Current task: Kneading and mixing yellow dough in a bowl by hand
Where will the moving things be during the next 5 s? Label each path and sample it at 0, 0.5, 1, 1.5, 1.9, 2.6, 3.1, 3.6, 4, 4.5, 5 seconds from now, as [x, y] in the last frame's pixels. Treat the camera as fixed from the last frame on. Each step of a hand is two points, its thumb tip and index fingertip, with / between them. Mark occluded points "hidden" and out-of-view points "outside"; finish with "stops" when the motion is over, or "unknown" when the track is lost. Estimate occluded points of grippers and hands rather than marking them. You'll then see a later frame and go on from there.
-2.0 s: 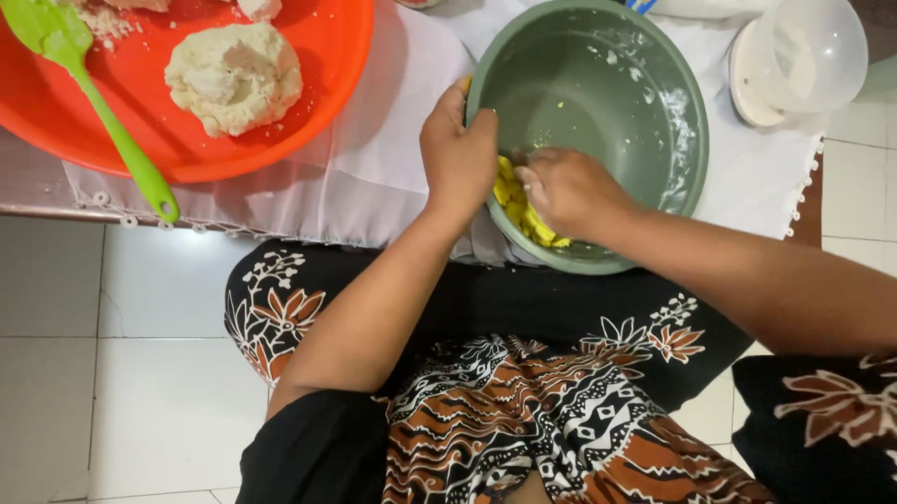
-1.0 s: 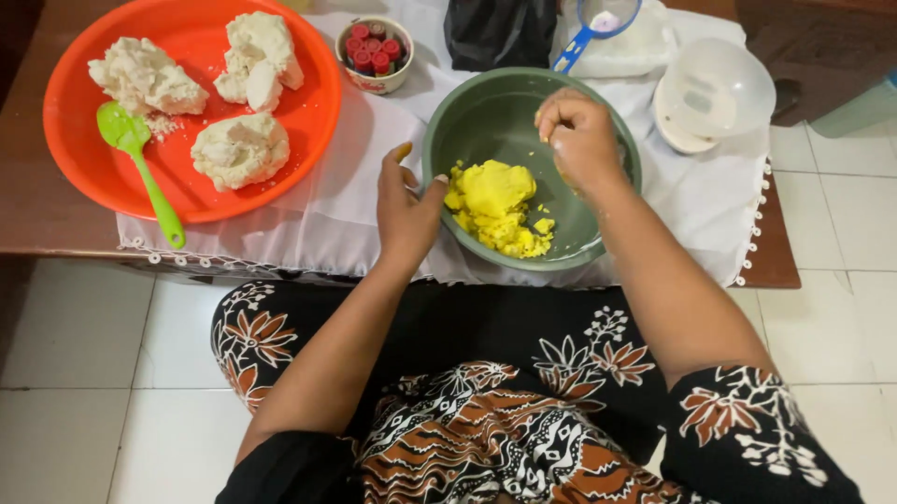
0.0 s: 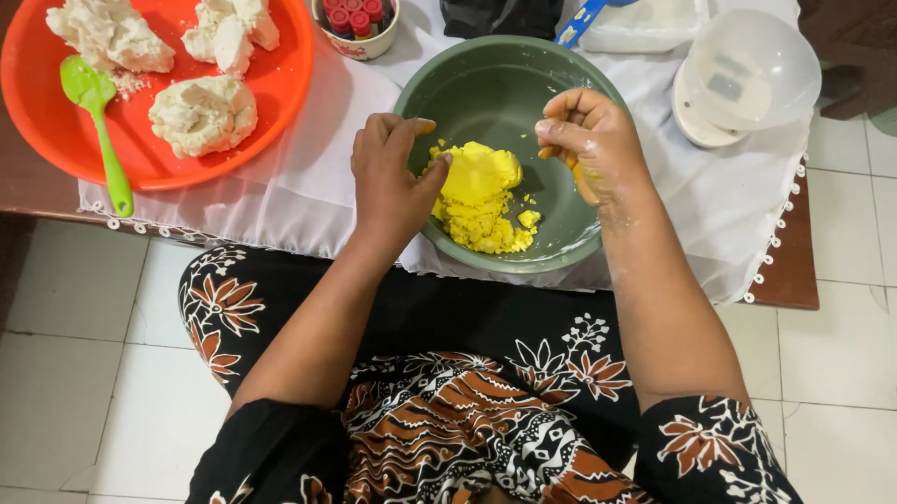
green plastic bowl: [510, 154] [510, 154] [510, 154] [525, 157] [527, 171] [514, 177] [525, 170] [507, 160] [513, 142] [510, 154] [511, 150]
yellow dough: [478, 192] [478, 192] [478, 192] [478, 192] [477, 200] [476, 240] [481, 203] [484, 191] [479, 212] [458, 196] [465, 217]
left hand: [443, 161]/[429, 127] [443, 162]/[431, 128] [441, 155]/[413, 107] [421, 152]/[426, 106] [429, 161]/[429, 114] [443, 170]/[439, 125] [435, 157]/[432, 109] [430, 165]/[427, 115] [428, 160]/[423, 104] [427, 164]/[417, 116] [436, 161]/[429, 117]
right hand: [544, 128]/[551, 114] [544, 127]/[549, 115] [538, 130]/[542, 128] [515, 142]/[523, 122] [490, 169]/[510, 155] [467, 163]/[482, 171] [486, 150]/[500, 138] [456, 222]/[463, 206] [460, 182]/[467, 179] [477, 164]/[475, 140] [446, 155]/[448, 157]

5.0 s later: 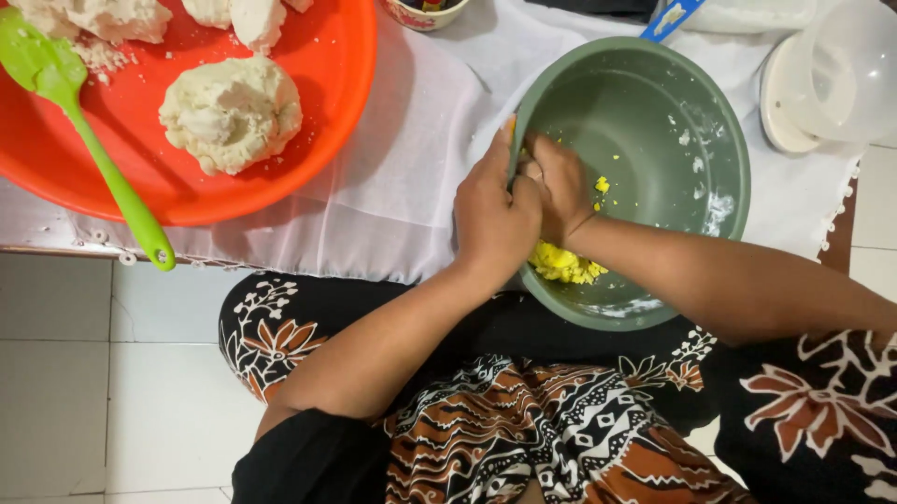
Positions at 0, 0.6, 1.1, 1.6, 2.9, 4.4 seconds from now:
green plastic bowl: [629, 183] [630, 174] [629, 195] [626, 186] [646, 197] [557, 164]
yellow dough: [561, 256] [573, 237] [563, 262] [574, 236] [587, 257] [490, 248]
left hand: [525, 184]/[513, 122] [507, 159]/[503, 90] [511, 189]/[512, 118] [515, 167]/[507, 109] [536, 183]/[528, 125] [436, 102]/[450, 68]
right hand: [520, 163]/[514, 161] [562, 182]/[544, 170] [526, 222]/[538, 206] [547, 167]/[563, 174] [526, 211]/[555, 210] [473, 206]/[457, 178]

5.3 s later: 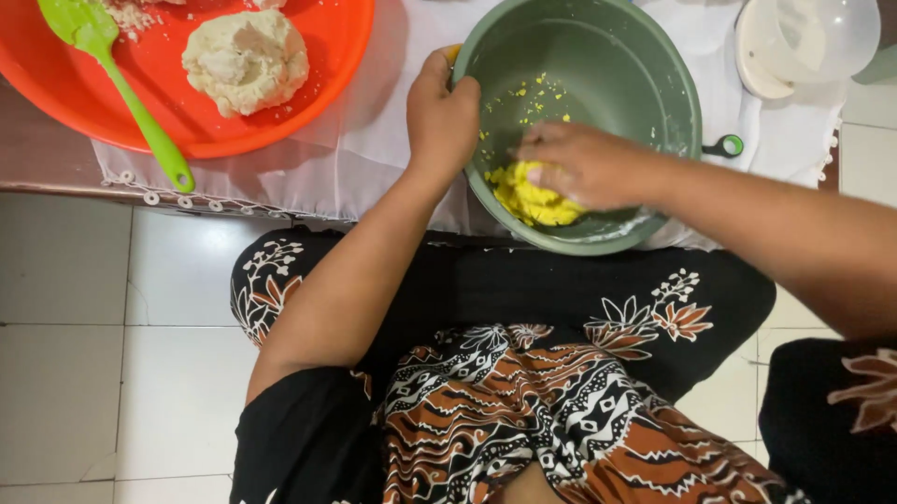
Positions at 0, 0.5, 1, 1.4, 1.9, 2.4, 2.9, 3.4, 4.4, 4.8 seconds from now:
green plastic bowl: [577, 120] [560, 116] [578, 130] [566, 138] [557, 129] [574, 126] [553, 116] [552, 123] [560, 134] [551, 130]
yellow dough: [537, 193] [529, 211] [543, 157] [564, 155] [566, 152] [572, 152] [545, 145] [512, 162] [548, 180] [498, 197]
left hand: [467, 90]/[469, 52] [467, 117]/[456, 75] [462, 128]/[455, 82] [458, 121]/[452, 77] [451, 115]/[432, 84] [473, 132]/[458, 84] [448, 103]/[447, 82] [452, 105]/[453, 84] [458, 113]/[460, 96] [458, 112]/[459, 93]
right hand: [533, 166]/[512, 155] [477, 187]/[501, 178] [523, 88]/[528, 106] [580, 137]/[576, 113] [586, 119]/[588, 127] [602, 109]/[604, 118] [549, 132]/[564, 97] [510, 121]/[495, 108] [508, 141]/[530, 125] [504, 223]/[496, 176]

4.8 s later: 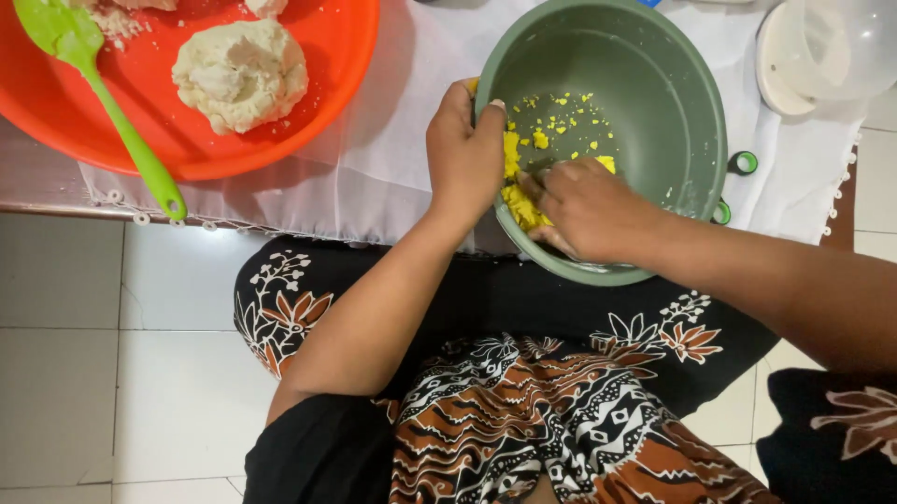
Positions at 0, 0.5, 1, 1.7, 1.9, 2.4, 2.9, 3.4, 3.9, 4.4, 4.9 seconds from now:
green plastic bowl: [601, 140] [616, 126] [611, 140] [622, 130] [615, 141] [612, 121] [608, 128] [608, 143] [612, 142] [617, 124] [603, 141]
yellow dough: [527, 203] [559, 203] [562, 201] [565, 207] [590, 222] [575, 212] [560, 202] [541, 232] [548, 228] [581, 226] [550, 199]
left hand: [494, 112]/[495, 87] [502, 108]/[500, 81] [496, 114]/[499, 89] [511, 110]/[509, 86] [505, 117]/[503, 95] [501, 126]/[499, 97] [494, 107]/[497, 81] [499, 113]/[504, 86] [511, 105]/[504, 81] [498, 82]/[497, 56] [504, 99]/[489, 79]
right hand: [532, 232]/[526, 179] [520, 161]/[543, 168] [538, 163]/[525, 105] [522, 93]/[518, 106] [541, 126]/[564, 118] [518, 184]/[518, 169] [510, 124]/[529, 136] [534, 186]/[514, 177] [495, 159]/[502, 152] [542, 186]/[540, 174] [488, 186]/[527, 182]

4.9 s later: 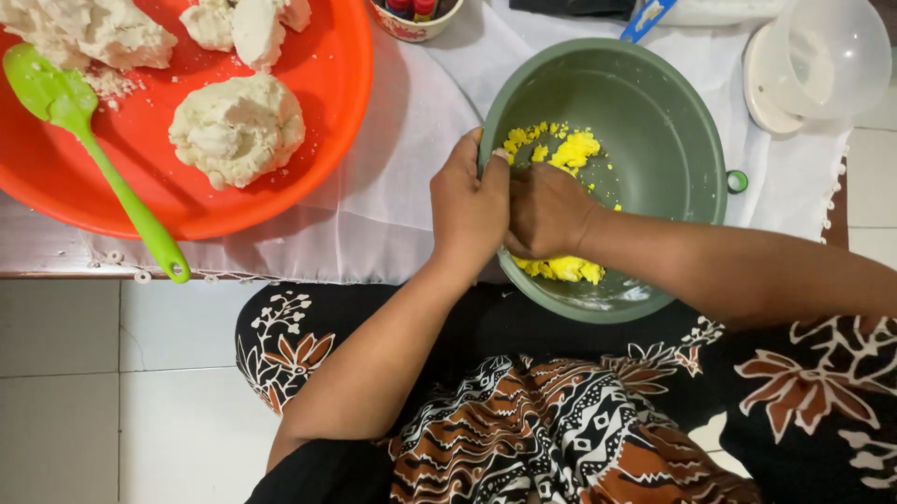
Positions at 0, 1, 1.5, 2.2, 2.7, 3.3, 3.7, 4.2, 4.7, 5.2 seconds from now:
green plastic bowl: [603, 181] [704, 253] [699, 248] [706, 254] [706, 254] [706, 254] [706, 254] [706, 254] [645, 217] [666, 272]
yellow dough: [558, 260] [718, 320] [718, 320] [718, 320] [718, 320] [718, 320] [718, 320] [718, 320] [605, 267] [595, 331]
left hand: [503, 154]/[485, 129] [511, 145]/[505, 89] [509, 133]/[499, 85] [523, 134]/[518, 89] [718, 153]/[661, 179] [640, 176]/[630, 168] [600, 155]/[580, 173] [565, 169]/[561, 170] [505, 143]/[502, 112] [548, 214]/[533, 170]
right hand: [491, 227]/[529, 219] [673, 137]/[655, 143] [685, 124]/[694, 100] [711, 110]/[695, 112] [891, 130]/[759, 63] [895, 139]/[749, 53] [862, 164]/[729, 93] [651, 159]/[648, 133] [556, 188]/[550, 152] [531, 252]/[536, 234]

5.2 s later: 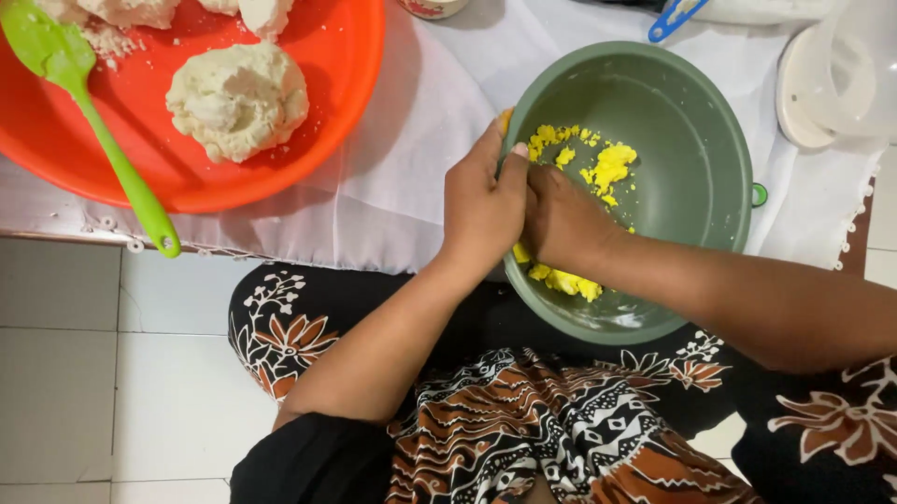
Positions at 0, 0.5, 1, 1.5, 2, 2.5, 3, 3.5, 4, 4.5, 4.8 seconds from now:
green plastic bowl: [624, 192] [622, 172] [625, 179] [623, 158] [615, 165] [622, 184] [606, 168] [607, 172] [620, 161] [607, 174] [615, 165]
yellow dough: [558, 269] [567, 228] [562, 251] [575, 243] [569, 208] [566, 261] [570, 228] [552, 253] [581, 227] [588, 206] [573, 245]
left hand: [522, 152]/[512, 112] [508, 120]/[504, 83] [507, 126]/[501, 85] [509, 139]/[500, 100] [497, 119]/[491, 81] [522, 150]/[510, 115] [496, 117]/[489, 82] [511, 146]/[502, 107] [507, 109]/[501, 76] [503, 144]/[495, 106] [516, 140]/[496, 100]
right hand: [512, 208]/[519, 193] [517, 131]/[521, 148] [555, 254]/[541, 214] [507, 228]/[518, 217] [549, 164]/[556, 141] [504, 183]/[513, 179] [539, 163]/[547, 143] [509, 228]/[510, 216] [540, 171]/[564, 165] [528, 255]/[528, 239] [515, 221]/[537, 214]

